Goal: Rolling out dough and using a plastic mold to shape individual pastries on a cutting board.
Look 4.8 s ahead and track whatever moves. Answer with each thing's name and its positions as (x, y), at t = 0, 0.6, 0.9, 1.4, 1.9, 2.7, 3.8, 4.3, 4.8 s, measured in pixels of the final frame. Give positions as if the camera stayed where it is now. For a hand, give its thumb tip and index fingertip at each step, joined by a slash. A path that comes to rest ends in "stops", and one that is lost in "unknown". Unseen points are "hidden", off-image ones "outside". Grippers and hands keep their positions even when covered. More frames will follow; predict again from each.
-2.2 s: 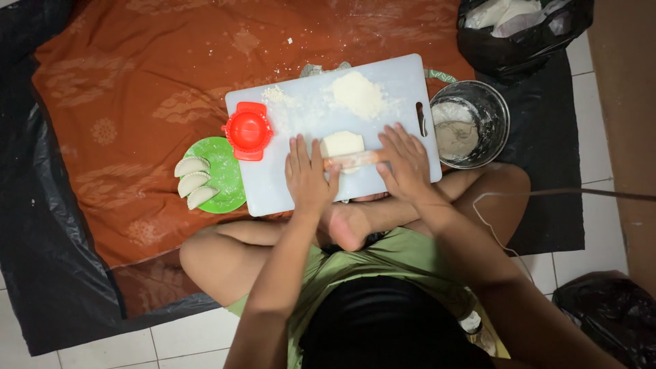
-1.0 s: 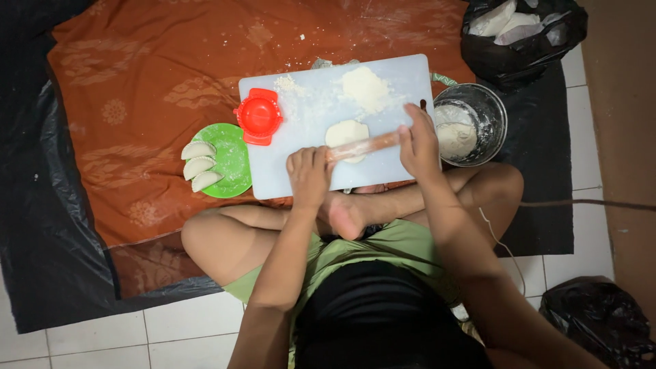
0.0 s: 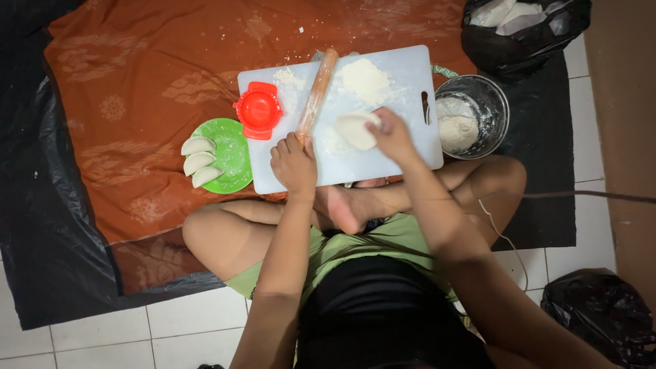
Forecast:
wooden rolling pin: (317, 98) (319, 98) (319, 98) (320, 98) (321, 98) (323, 100) (352, 126) stops
flat round of dough: (358, 130) (347, 136) (389, 129) (349, 141) (345, 138) (400, 128) (357, 131) stops
left hand: (311, 137)/(294, 134) (313, 137)/(294, 134) (313, 137)/(294, 134) (313, 137)/(294, 134) (313, 137)/(295, 134) (314, 138)/(296, 134) (325, 156)/(313, 144) (333, 115)/(312, 92) (337, 121)/(309, 96)
right hand: (365, 125)/(367, 119) (354, 155)/(348, 141) (399, 129)/(396, 116) (347, 160)/(332, 148) (342, 157)/(329, 141) (396, 148)/(387, 132) (365, 149)/(379, 130) (373, 108)/(380, 85) (371, 101)/(373, 82)

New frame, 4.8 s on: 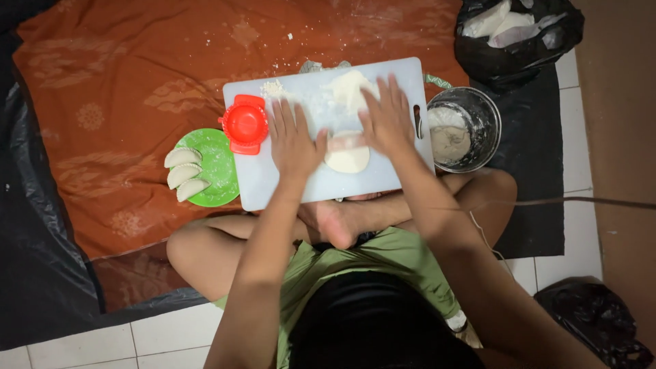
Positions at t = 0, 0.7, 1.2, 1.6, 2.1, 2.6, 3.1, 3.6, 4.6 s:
wooden rolling pin: (344, 141) (341, 127) (345, 154) (342, 150) (345, 122) (346, 132) (343, 159) (383, 98) (361, 150)
flat round of dough: (346, 152) (346, 152) (346, 152) (346, 152) (346, 152) (346, 152) (346, 152) (356, 136) (357, 147)
left hand: (326, 132)/(297, 107) (323, 106)/(290, 79) (336, 157)/(308, 128) (333, 155)/(302, 124) (328, 99)/(293, 72) (337, 124)/(302, 99) (345, 178)/(307, 148) (364, 160)/(356, 141) (341, 128)/(315, 110)
right hand: (361, 112)/(363, 91) (361, 81)/(366, 67) (374, 138)/(381, 119) (367, 138)/(378, 114) (367, 76)/(375, 59) (370, 101)/(376, 79) (374, 161)/(379, 138) (412, 137)/(421, 121) (386, 132)/(383, 112)

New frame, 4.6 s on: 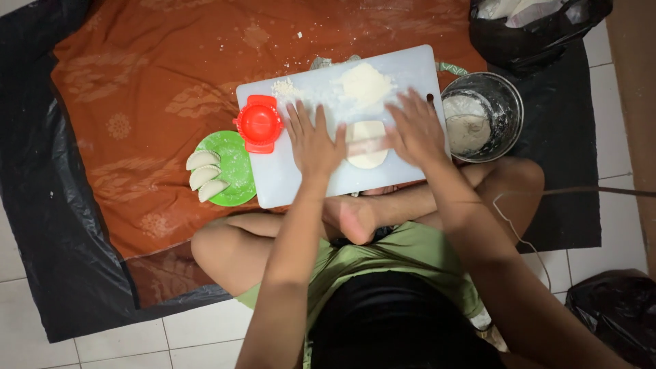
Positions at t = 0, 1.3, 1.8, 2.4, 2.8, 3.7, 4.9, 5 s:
wooden rolling pin: (367, 146) (360, 136) (363, 154) (409, 83) (442, 88) (356, 152) (359, 147) (355, 131)
left hand: (345, 125)/(320, 108) (339, 118)/(313, 97) (345, 151)/(324, 130) (364, 144)/(354, 121) (365, 136)/(364, 130) (349, 131)/(325, 107) (351, 136)/(323, 105) (333, 99)/(307, 76)
right hand: (391, 126)/(387, 106) (384, 106)/(385, 84) (387, 147)/(394, 122) (425, 135)/(436, 118) (441, 144)/(438, 124) (379, 122)/(381, 101) (379, 118)/(384, 100) (375, 85)/(383, 67)

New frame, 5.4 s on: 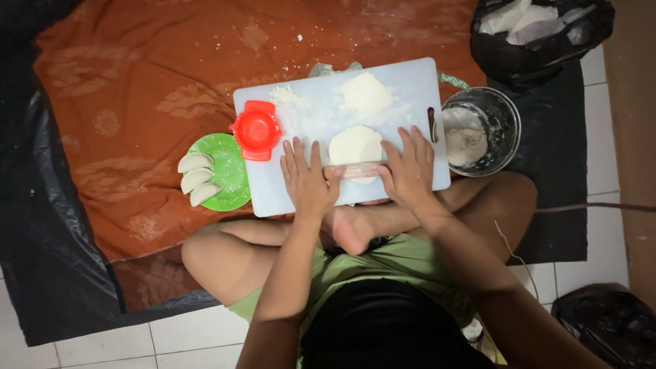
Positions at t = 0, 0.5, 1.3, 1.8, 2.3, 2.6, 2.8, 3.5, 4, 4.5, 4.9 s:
wooden rolling pin: (357, 171) (358, 133) (403, 91) (430, 86) (364, 170) (359, 145) (351, 125) (351, 128) (354, 145) (355, 153) (353, 120)
flat round of dough: (356, 153) (356, 153) (353, 143) (365, 134) (355, 143) stops
left hand: (342, 168)/(317, 142) (336, 104)/(308, 85) (364, 150)/(350, 123) (357, 131)/(356, 127) (338, 162)/(321, 143) (342, 119)/(320, 99) (329, 80)/(314, 60) (325, 84)/(301, 67) (337, 124)/(309, 102) (337, 146)/(312, 121) (331, 73)/(307, 56)
right hand: (376, 165)/(382, 142) (382, 83)/(392, 70) (421, 140)/(435, 122) (431, 145)/(449, 127) (393, 174)/(385, 162) (378, 128)/(382, 107) (373, 80)/(378, 66) (379, 78)/(388, 64) (375, 131)/(384, 113) (373, 153)/(382, 133) (379, 71)/(385, 57)

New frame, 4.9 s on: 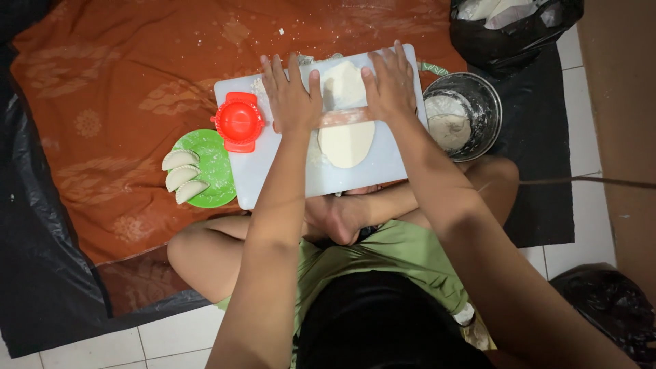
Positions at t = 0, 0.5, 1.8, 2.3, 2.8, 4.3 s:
wooden rolling pin: (341, 118) (348, 160) (404, 89) (355, 147) (344, 129) (346, 86)
left hand: (318, 73)/(293, 57) (336, 164)/(318, 138) (321, 146)/(314, 135) (335, 132)/(317, 113) (322, 102)/(301, 80) (341, 147)/(325, 124)
right hand: (364, 69)/(370, 56) (374, 161)/(371, 145) (413, 135)/(426, 118) (373, 150)/(374, 141) (368, 107)/(370, 83) (373, 95)/(373, 79)

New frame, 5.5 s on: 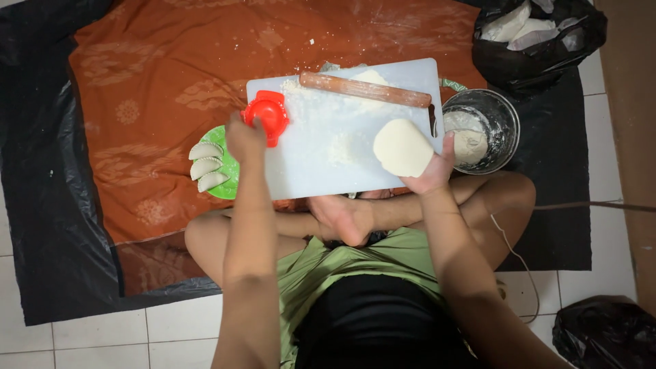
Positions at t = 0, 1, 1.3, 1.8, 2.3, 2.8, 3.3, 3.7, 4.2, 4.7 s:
flat round of dough: (403, 149) (335, 154) (358, 182) (352, 144) (353, 145) (350, 142) (354, 144) (358, 148) (360, 162) (363, 167)
red plastic pastry mold: (265, 118) (354, 144) (353, 146) (357, 142) (350, 150) (349, 150) (348, 149) (350, 146) (359, 156) (363, 159)
left hand: (257, 120)/(242, 117) (315, 143)/(328, 135) (345, 151)/(360, 158) (337, 143)/(328, 130) (326, 149)/(316, 138) (334, 154)/(322, 144) (341, 150)/(322, 130) (352, 149)/(335, 127) (355, 153)/(348, 149) (355, 158)/(351, 147)
right hand: (456, 134)/(411, 127) (382, 152)/(380, 135) (368, 166)/(374, 142) (376, 146)/(382, 133) (377, 150)/(383, 140) (360, 142)/(366, 117) (353, 136)/(348, 105) (360, 135)/(361, 113) (368, 151)/(369, 138) (365, 154)/(366, 142)

